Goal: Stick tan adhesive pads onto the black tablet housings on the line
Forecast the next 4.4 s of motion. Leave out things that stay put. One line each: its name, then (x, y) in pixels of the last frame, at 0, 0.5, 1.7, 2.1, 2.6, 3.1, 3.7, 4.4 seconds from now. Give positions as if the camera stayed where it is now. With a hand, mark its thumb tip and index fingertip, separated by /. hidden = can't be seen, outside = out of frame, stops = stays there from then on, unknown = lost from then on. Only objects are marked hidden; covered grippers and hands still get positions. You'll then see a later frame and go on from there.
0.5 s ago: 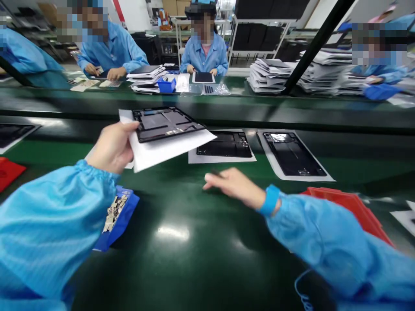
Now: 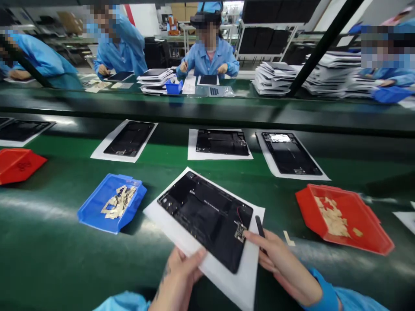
black tablet housing on white sheet: (206, 218) (230, 261) (299, 262) stops
black tweezers: (261, 230) (288, 266) outside outside (414, 251) outside outside (408, 254)
tan adhesive pad: hidden hidden (382, 243) (393, 242) (378, 239) (379, 236) (380, 232) (368, 231)
left hand: (205, 247)/(203, 234) (257, 306)/(253, 301) (383, 238)/(370, 234) (398, 239)/(388, 235) (390, 238)/(375, 235) (347, 209)/(357, 215) (385, 231)/(383, 232) (366, 227)/(363, 227)
right hand: (242, 229)/(247, 237) (279, 258)/(285, 268) (389, 246)/(389, 246) (393, 240)/(394, 242) (382, 236)/(379, 238) (394, 235)/(390, 236) (386, 239)/(384, 235) (386, 241)/(382, 241)

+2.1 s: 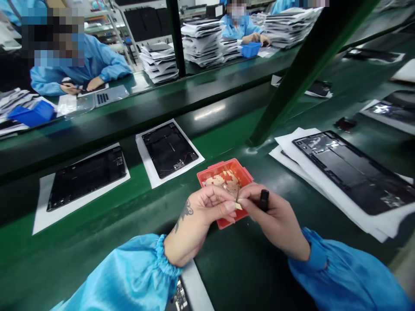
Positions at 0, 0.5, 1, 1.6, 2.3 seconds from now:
black tweezers: (261, 200) (257, 200) (264, 191) (257, 203) (257, 203)
tan adhesive pad: (238, 206) (234, 206) (234, 202) (234, 198) (230, 200)
left hand: (237, 203)/(233, 202) (236, 204)/(230, 205) (216, 184)/(226, 183) (233, 198)/(234, 197) (224, 200)/(225, 200)
right hand: (241, 201)/(241, 205) (238, 199)/(238, 201) (247, 190)/(246, 191) (242, 199)/(238, 198) (245, 199)/(241, 202)

